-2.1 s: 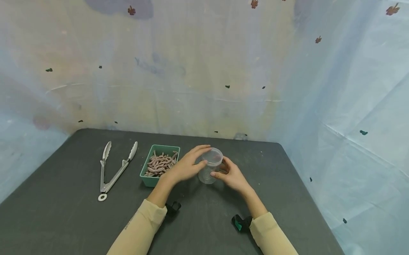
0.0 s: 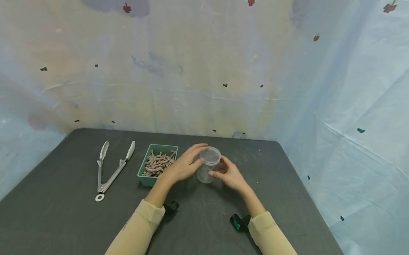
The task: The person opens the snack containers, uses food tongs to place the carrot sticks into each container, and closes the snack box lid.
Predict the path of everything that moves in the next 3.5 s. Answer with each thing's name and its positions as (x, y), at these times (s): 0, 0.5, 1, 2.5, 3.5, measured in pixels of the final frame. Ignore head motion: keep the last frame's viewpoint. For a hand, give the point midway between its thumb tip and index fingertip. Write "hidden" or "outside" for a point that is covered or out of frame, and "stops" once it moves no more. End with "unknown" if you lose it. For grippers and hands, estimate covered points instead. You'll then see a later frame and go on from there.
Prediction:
round clear plastic lid: (210, 155) (210, 155) (210, 154) (210, 154) (207, 144)
left hand: (205, 154) (206, 155) (205, 154) (208, 154) (202, 144)

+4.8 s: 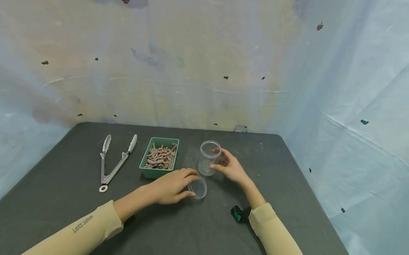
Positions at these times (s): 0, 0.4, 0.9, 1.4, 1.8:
left hand: (195, 188) (193, 192) (192, 195) (188, 184) (166, 159)

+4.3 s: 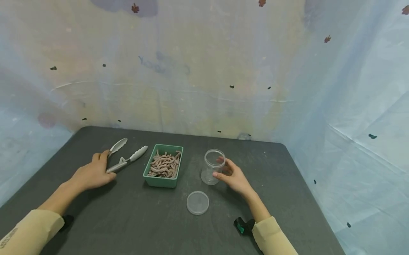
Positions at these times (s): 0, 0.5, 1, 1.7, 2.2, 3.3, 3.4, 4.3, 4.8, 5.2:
metal food tongs with white tips: (114, 160) (112, 158) (111, 152) (121, 151) (130, 157) (141, 157) (141, 156) (137, 155) (135, 153) (131, 149)
small bunch of pinkish-brown carrot sticks: hidden hidden hidden hidden hidden hidden hidden (169, 164) (172, 160) (171, 155)
left hand: (107, 162) (107, 158) (105, 154) (117, 152) (127, 157) (138, 158) (138, 158) (133, 157) (132, 155) (128, 152)

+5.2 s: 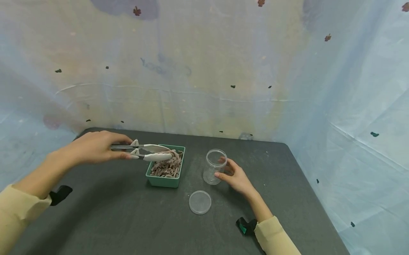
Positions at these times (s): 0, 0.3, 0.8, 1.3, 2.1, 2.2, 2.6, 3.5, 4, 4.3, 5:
metal food tongs with white tips: (134, 149) (130, 146) (132, 145) (142, 144) (160, 144) (163, 145) (172, 146) (189, 143) stops
small bunch of pinkish-brown carrot sticks: (173, 154) (172, 151) (176, 148) (184, 145) (202, 148) (205, 149) (211, 152) (222, 155) (220, 156) (219, 158) (212, 177)
left hand: (130, 152) (126, 149) (127, 146) (137, 145) (156, 146) (159, 146) (168, 148) (185, 145) (188, 148) stops

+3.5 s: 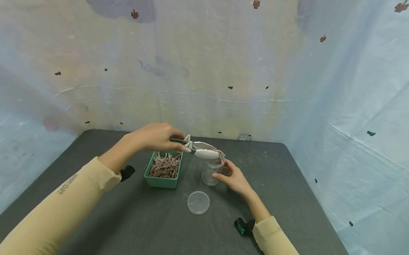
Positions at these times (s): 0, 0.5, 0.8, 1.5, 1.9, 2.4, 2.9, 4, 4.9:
metal food tongs with white tips: (187, 144) (190, 146) (190, 146) (190, 143) (180, 140) (164, 144) (168, 149) (172, 146) (165, 145)
small bunch of pinkish-brown carrot sticks: (220, 155) (218, 156) (217, 159) (210, 177) stops
left hand: (183, 146) (186, 148) (187, 148) (186, 145) (175, 142) (160, 146) (165, 151) (168, 147) (160, 147)

